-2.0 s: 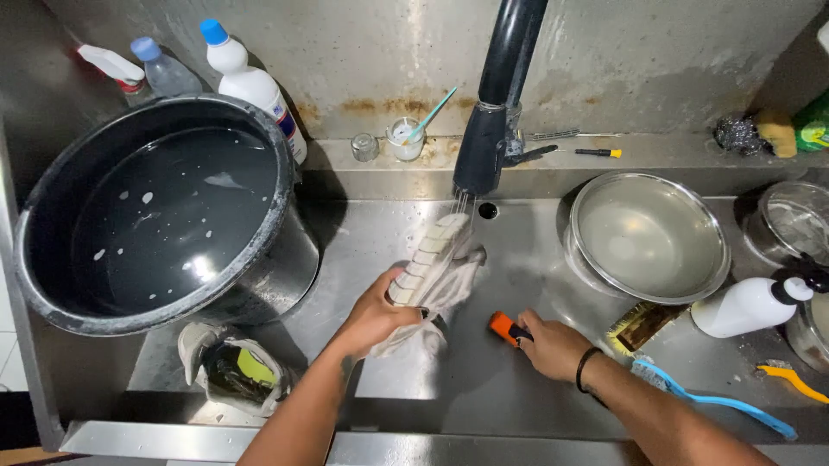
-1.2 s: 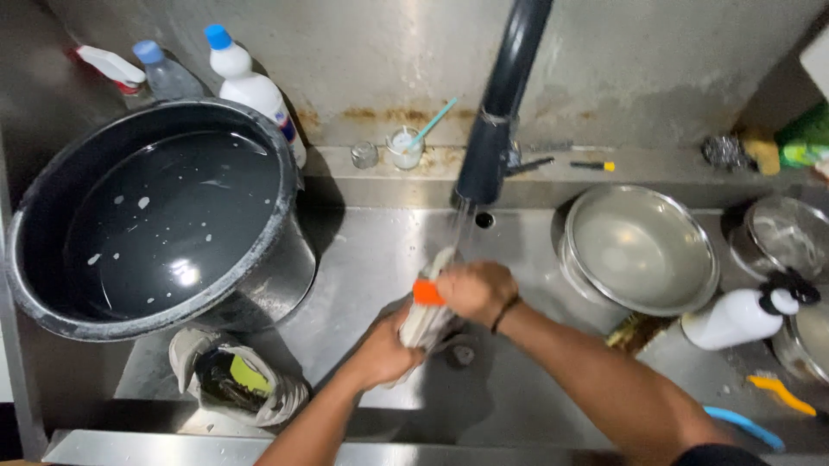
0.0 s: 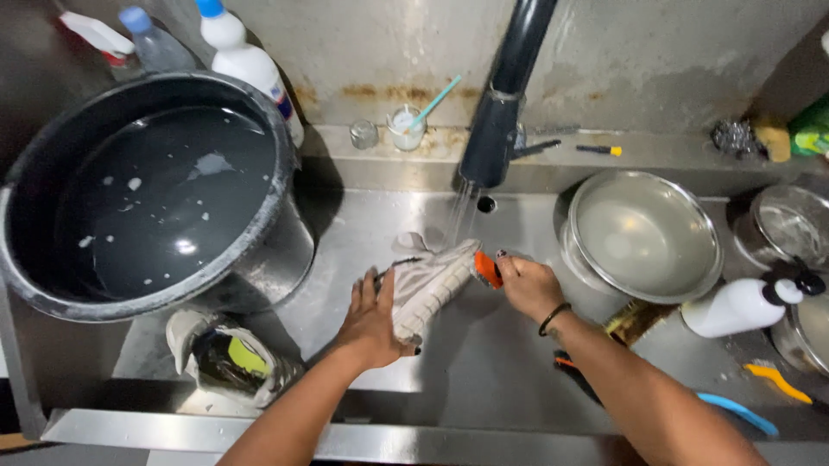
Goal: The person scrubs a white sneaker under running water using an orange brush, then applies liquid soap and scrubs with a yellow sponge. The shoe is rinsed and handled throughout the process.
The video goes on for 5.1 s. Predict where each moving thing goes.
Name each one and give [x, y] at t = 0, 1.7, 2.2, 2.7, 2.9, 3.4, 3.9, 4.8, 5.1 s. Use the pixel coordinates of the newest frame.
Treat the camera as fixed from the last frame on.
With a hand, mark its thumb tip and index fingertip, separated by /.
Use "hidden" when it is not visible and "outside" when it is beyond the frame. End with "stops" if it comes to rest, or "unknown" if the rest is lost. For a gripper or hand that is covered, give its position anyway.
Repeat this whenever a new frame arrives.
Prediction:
white sneaker with grooved sole: [430, 287] [419, 294] [413, 293] [402, 298] [398, 303] [404, 301] [409, 298] [428, 276] [412, 291]
wide-headed orange and black scrub brush: [499, 272] [485, 248] [482, 249] [462, 252] [443, 268] [457, 255] [473, 245] [485, 243] [506, 243]
left hand: [413, 347]/[388, 272] [408, 336]/[400, 282] [403, 344]/[397, 293] [383, 359]/[393, 299] [383, 355]/[393, 295] [384, 361]/[391, 299] [381, 357]/[390, 294] [419, 329]/[405, 266] [458, 285]/[445, 266]
right hand: [503, 259]/[507, 286] [496, 253]/[475, 249] [517, 251]/[491, 259] [461, 261]/[466, 263] [469, 251]/[469, 258] [466, 247]/[474, 254] [473, 246]/[478, 256] [488, 227]/[494, 250] [503, 230]/[518, 255]

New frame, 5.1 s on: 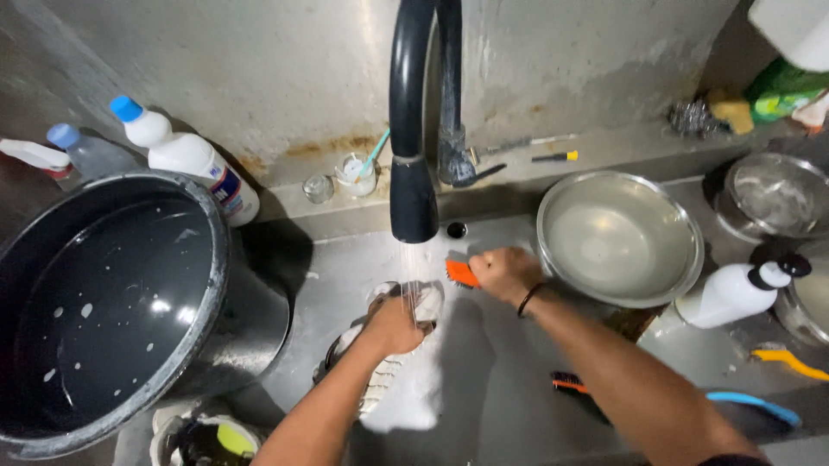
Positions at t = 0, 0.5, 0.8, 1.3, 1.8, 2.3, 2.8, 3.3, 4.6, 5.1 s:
white sneaker with grooved sole: [389, 343] [375, 322] [377, 315] [374, 316] [396, 292] [395, 276] [400, 272] [395, 276] [392, 257] [399, 279]
wide-headed orange and black scrub brush: [477, 274] [445, 292] [457, 271] [447, 285] [459, 272] [468, 253] [469, 249] [446, 260] [442, 272] [454, 279]
left hand: [433, 330]/[420, 309] [397, 344]/[408, 306] [397, 343]/[409, 304] [394, 338]/[408, 300] [412, 323]/[403, 282] [429, 306]/[406, 277] [430, 288]/[408, 258] [419, 295]/[398, 262] [441, 287]/[418, 260] [423, 303]/[398, 283]
right hand: [471, 262]/[491, 286] [456, 274]/[472, 289] [458, 269]/[469, 275] [450, 266]/[470, 278] [465, 257]/[467, 264] [467, 252]/[489, 263] [457, 259]/[477, 254] [439, 256]/[454, 252] [439, 259]/[463, 265] [449, 260]/[465, 282]

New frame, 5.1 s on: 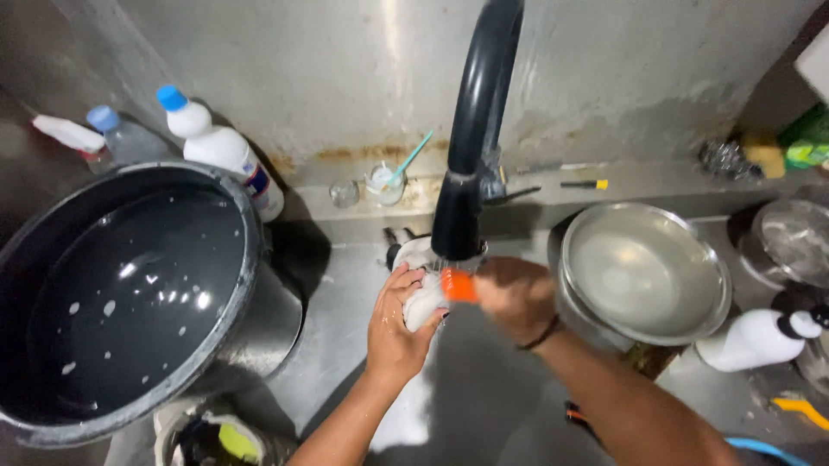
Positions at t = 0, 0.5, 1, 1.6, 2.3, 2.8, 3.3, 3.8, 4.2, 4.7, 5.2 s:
white sneaker with grooved sole: [421, 285] [403, 298] [404, 313] [409, 293] [393, 306] [407, 295] [429, 294] [430, 297] [428, 298] [427, 295] [412, 291]
wide-headed orange and black scrub brush: [477, 289] [462, 290] [461, 301] [469, 280] [468, 280] [446, 302] [466, 293] [451, 336] [464, 299] [453, 318] [430, 341]
left hand: [444, 311]/[420, 289] [418, 356]/[394, 337] [409, 351]/[394, 323] [419, 348]/[403, 326] [397, 351]/[371, 335] [397, 379]/[394, 319] [406, 365]/[406, 318] [396, 365]/[395, 318] [403, 362]/[396, 320] [400, 364]/[397, 318] [406, 361]/[380, 316]
right hand: [472, 269]/[488, 293] [473, 295]/[476, 312] [462, 292]/[466, 300] [471, 285]/[474, 296] [459, 270]/[477, 282] [445, 305]/[460, 308] [455, 315]/[479, 329] [443, 332]/[469, 347] [441, 318]/[469, 330] [446, 327]/[471, 337] [427, 337]/[447, 353]

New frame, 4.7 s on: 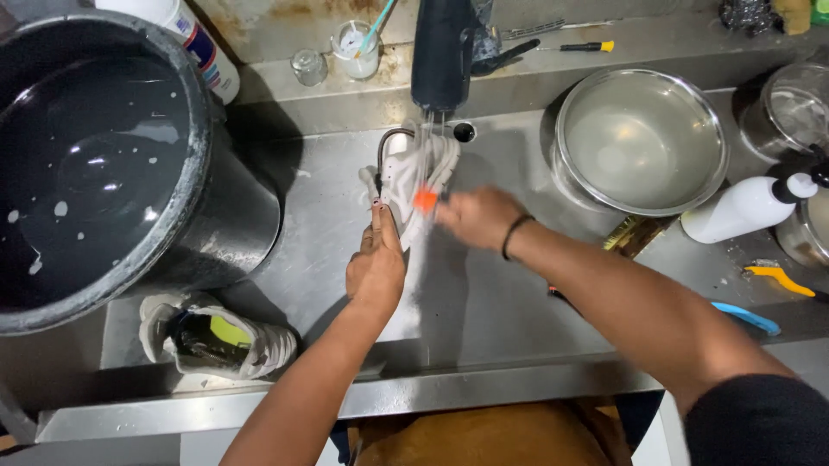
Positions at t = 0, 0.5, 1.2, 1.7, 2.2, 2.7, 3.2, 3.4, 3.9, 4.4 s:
white sneaker with grooved sole: [414, 181] [399, 177] [387, 215] [374, 217] [382, 215] [384, 218] [394, 219] [390, 217] [388, 220] [397, 223]
wide-headed orange and black scrub brush: [443, 202] [418, 225] [435, 209] [438, 206] [441, 207] [448, 201] [470, 180] [463, 183] [420, 240] [429, 211]
left hand: [389, 252]/[383, 206] [395, 249]/[365, 205] [356, 298]/[369, 238] [337, 313]/[358, 250] [337, 316]/[363, 252] [344, 314]/[366, 253] [357, 305]/[366, 253] [365, 321]/[368, 253] [398, 298]/[367, 253] [397, 290]/[371, 243]
right hand: [435, 210]/[462, 221] [416, 221]/[436, 237] [434, 205]/[450, 209] [415, 203]/[439, 204] [422, 208]/[439, 202] [441, 203]/[456, 203] [463, 189]/[470, 200] [456, 193]/[450, 198] [424, 229]/[433, 257] [435, 206]/[446, 233]

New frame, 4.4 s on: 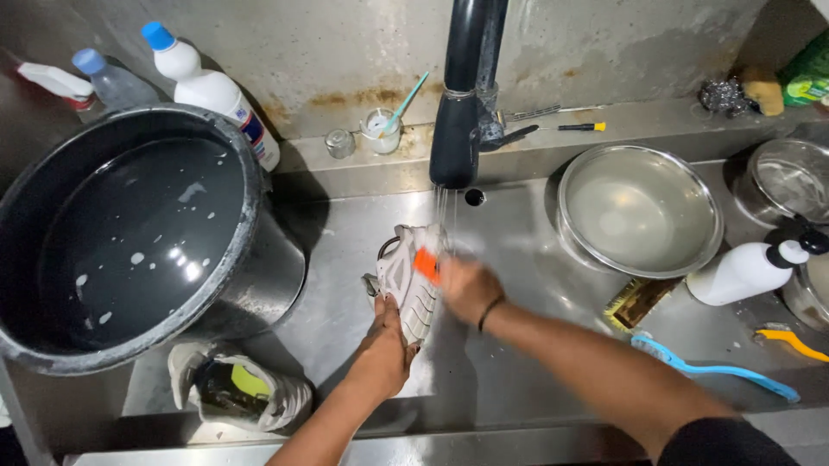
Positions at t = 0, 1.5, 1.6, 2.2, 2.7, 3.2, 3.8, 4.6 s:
white sneaker with grooved sole: [411, 285] [408, 299] [396, 293] [430, 294] [425, 301] [430, 287] [427, 285] [418, 291]
wide-headed orange and black scrub brush: [440, 274] [466, 237] [442, 266] [486, 249] [474, 261] [509, 273] [525, 275] [525, 275]
left hand: [410, 350]/[386, 303] [406, 359]/[385, 295] [406, 347]/[381, 291] [430, 309]/[401, 260] [411, 259]/[405, 269] [408, 261]/[392, 240] [405, 241]/[384, 242] [409, 256]/[383, 243]
right hand: [447, 270]/[457, 295] [453, 246]/[470, 253] [443, 268]/[464, 271] [472, 262]/[488, 236] [475, 277]/[472, 254] [509, 281]/[506, 266] [438, 326]/[453, 271] [599, 293]/[597, 288]

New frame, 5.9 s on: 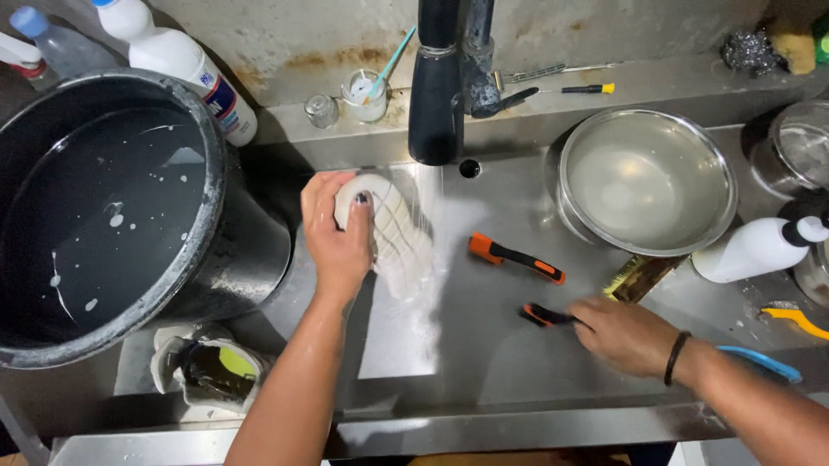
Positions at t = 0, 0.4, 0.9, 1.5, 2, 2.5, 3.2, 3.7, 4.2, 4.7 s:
white sneaker with grooved sole: [389, 239] [427, 286] [427, 282] [422, 274] [424, 280] [427, 281] [431, 273] [438, 274] [439, 273] [424, 262]
narrow black and orange brush: [565, 318] [455, 244] [424, 271] [441, 233] [426, 252] [420, 243] [401, 205] [405, 190] [411, 195] [398, 240]
left hand: [359, 198]/[349, 177] [383, 218]/[388, 215] [368, 225]/[373, 221] [361, 219]/[366, 213] [364, 219]/[367, 215] [368, 218]/[369, 212] [364, 218]/[370, 210] [378, 222]/[384, 213] [376, 219]/[386, 207] [351, 209]/[374, 201]
right hand: [576, 323]/[570, 311] [463, 238]/[495, 258] [444, 262]/[459, 276] [440, 245]/[463, 252] [433, 251]/[459, 261] [437, 233]/[459, 243] [421, 202]/[436, 215] [412, 208]/[413, 207] [430, 180]/[439, 182] [432, 251]/[440, 252]

